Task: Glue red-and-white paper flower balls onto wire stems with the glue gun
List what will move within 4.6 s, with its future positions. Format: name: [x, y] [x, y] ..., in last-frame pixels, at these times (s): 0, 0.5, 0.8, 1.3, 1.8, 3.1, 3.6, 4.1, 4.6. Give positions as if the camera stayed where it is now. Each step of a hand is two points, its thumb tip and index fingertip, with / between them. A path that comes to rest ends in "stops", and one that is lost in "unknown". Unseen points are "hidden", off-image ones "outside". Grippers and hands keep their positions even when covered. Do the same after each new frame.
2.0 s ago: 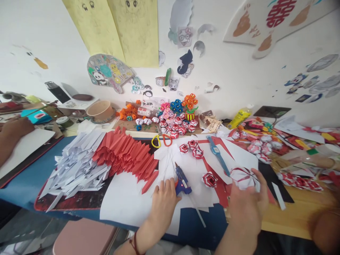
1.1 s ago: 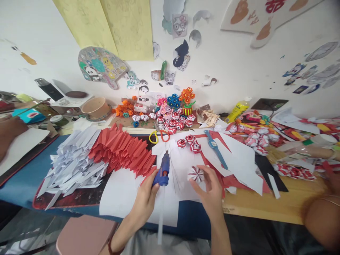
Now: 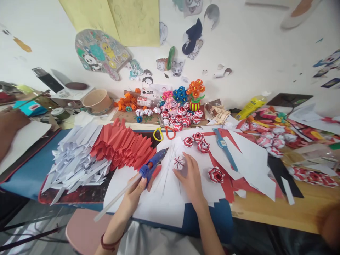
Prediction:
blue hot glue gun: [152, 164] [155, 166] [157, 167] [161, 170] [168, 174] [170, 174] [170, 173] [166, 170] [193, 174]
red-and-white paper flower ball: [179, 163] [187, 165] [188, 166] [190, 164] [188, 164] [187, 164] [188, 164] [191, 162] [238, 185]
left hand: [146, 176]/[147, 189] [148, 178]/[148, 193] [150, 179]/[150, 194] [152, 180]/[161, 181] [158, 183]/[167, 187] [161, 183]/[160, 201] [161, 183]/[166, 194] [156, 178]/[166, 187] [185, 183]/[185, 172]
right hand: [176, 168]/[182, 153] [186, 169]/[189, 158] [186, 170]/[190, 157] [186, 168]/[192, 154] [184, 168]/[189, 155] [184, 169]/[189, 155] [185, 168]/[190, 155] [189, 165]/[194, 153] [227, 188]/[247, 175]

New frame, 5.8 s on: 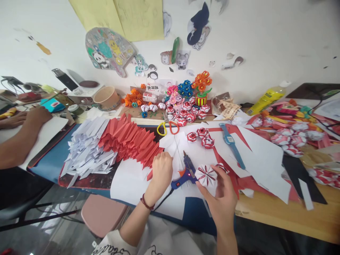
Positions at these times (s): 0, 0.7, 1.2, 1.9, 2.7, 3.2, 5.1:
red-and-white paper flower ball: [206, 176] [202, 162] [203, 159] [203, 158] [202, 162] [202, 163] [202, 166]
thin wire stem: hidden [158, 135] [150, 155] [148, 164] [150, 176] [155, 183] [172, 196]
left hand: [169, 157]/[169, 160] [168, 144]/[166, 147] [166, 152]/[169, 161] [173, 154]/[178, 167] [179, 162]/[187, 162] [177, 165]/[188, 166] [184, 172]/[190, 175]
right hand: [199, 180]/[211, 167] [194, 166]/[207, 153] [196, 161]/[208, 150] [196, 162]/[208, 150] [197, 166]/[206, 155] [197, 166]/[207, 155] [195, 170]/[210, 157]

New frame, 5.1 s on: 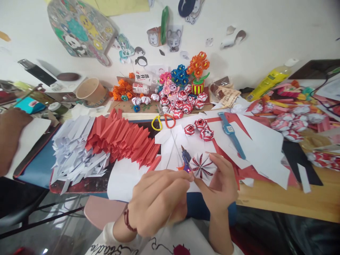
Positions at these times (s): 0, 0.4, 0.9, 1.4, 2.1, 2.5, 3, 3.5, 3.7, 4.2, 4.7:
red-and-white paper flower ball: [202, 166] [201, 165] [203, 165] [204, 168] [204, 168] [205, 164] [203, 160] [199, 155] [196, 155] [199, 167] [196, 169]
thin wire stem: [169, 220] [171, 204] [171, 195] [187, 120] [219, 109] [256, 166] [246, 149] [233, 131] [225, 115] [247, 158] [238, 159]
left hand: [182, 184]/[190, 187] [181, 178]/[194, 176] [195, 172]/[199, 170] [198, 164]/[200, 167] [201, 160]/[201, 162] [202, 163]/[204, 154] [192, 158]/[196, 154] [184, 153]/[187, 150] [194, 157]/[189, 146] [208, 165]/[207, 159] [199, 162]/[204, 162]
right hand: [195, 170]/[212, 157] [195, 169]/[211, 157] [192, 170]/[209, 154] [192, 171]/[207, 155] [191, 170]/[207, 155] [192, 166]/[205, 151] [192, 168]/[207, 148] [190, 162]/[205, 145] [188, 161]/[201, 144] [185, 162]/[197, 145] [184, 162]/[196, 145]

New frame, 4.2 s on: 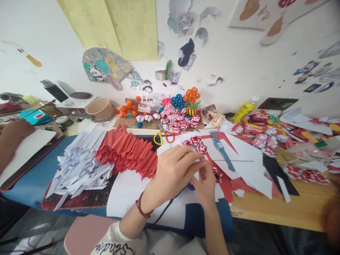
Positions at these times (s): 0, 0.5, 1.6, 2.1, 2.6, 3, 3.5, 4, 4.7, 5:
red-and-white paper flower ball: [198, 170] [196, 172] [190, 169] [190, 165] [192, 172] [197, 177] [196, 180] [195, 180] [196, 178] [191, 171]
thin wire stem: [229, 161] [224, 162] [241, 180] [219, 150] [171, 143] [110, 172] [84, 227] [105, 224] [174, 101] [226, 106]
left hand: [204, 162]/[203, 159] [199, 161]/[201, 162] [195, 178]/[186, 159] [190, 174]/[185, 154] [190, 187]/[188, 150] [191, 193]/[190, 149] [189, 193]/[192, 153] [189, 189]/[193, 157] [191, 193]/[190, 154] [194, 182]/[184, 150]
right hand: [186, 170]/[195, 156] [185, 170]/[194, 156] [182, 174]/[196, 161] [183, 178]/[201, 159] [193, 182]/[203, 165] [195, 186]/[210, 172] [194, 188]/[210, 177] [193, 189]/[207, 180] [193, 186]/[205, 172] [191, 181]/[199, 164]

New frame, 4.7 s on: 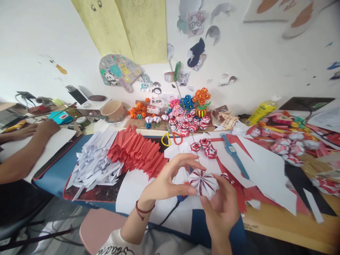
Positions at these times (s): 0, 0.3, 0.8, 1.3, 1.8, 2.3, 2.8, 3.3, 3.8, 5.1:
red-and-white paper flower ball: [203, 183] [198, 175] [195, 169] [197, 175] [197, 176] [191, 172] [188, 175] [189, 176] [188, 174] [148, 121]
thin wire stem: [182, 103] [239, 108] [251, 121] [250, 161] [245, 162] [240, 162] [236, 163] [252, 198] hidden hidden
left hand: [197, 199]/[197, 158] [201, 188]/[191, 153] [200, 180]/[187, 157] [204, 187]/[191, 164] [198, 191]/[191, 168] [191, 192]/[184, 168] [188, 186]/[180, 167] [189, 186]/[181, 168] [188, 184]/[181, 166] [160, 116]/[155, 113]
right hand: [200, 191]/[214, 178] [198, 185]/[208, 168] [192, 183]/[203, 163] [193, 185]/[205, 166] [194, 183]/[204, 166] [187, 182]/[198, 165] [186, 184]/[196, 166] [195, 187]/[203, 170] [196, 186]/[203, 168] [192, 167]/[185, 162]

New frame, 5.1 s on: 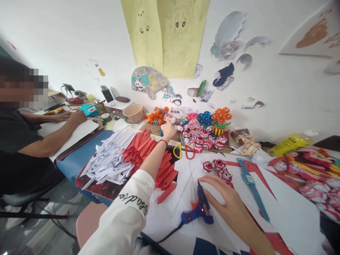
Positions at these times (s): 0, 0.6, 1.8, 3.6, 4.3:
red-and-white paper flower on wire stem: [164, 127] [164, 127] [164, 127] [176, 119] [224, 177]
left hand: [177, 126]/[173, 123] [178, 130]/[175, 127] [179, 132]/[175, 129] [179, 124]/[177, 117] [227, 186]/[227, 166]
right hand: [206, 188]/[199, 181] [217, 200]/[210, 191] [214, 201]/[208, 193] [211, 204]/[205, 195] [239, 179]/[227, 162]

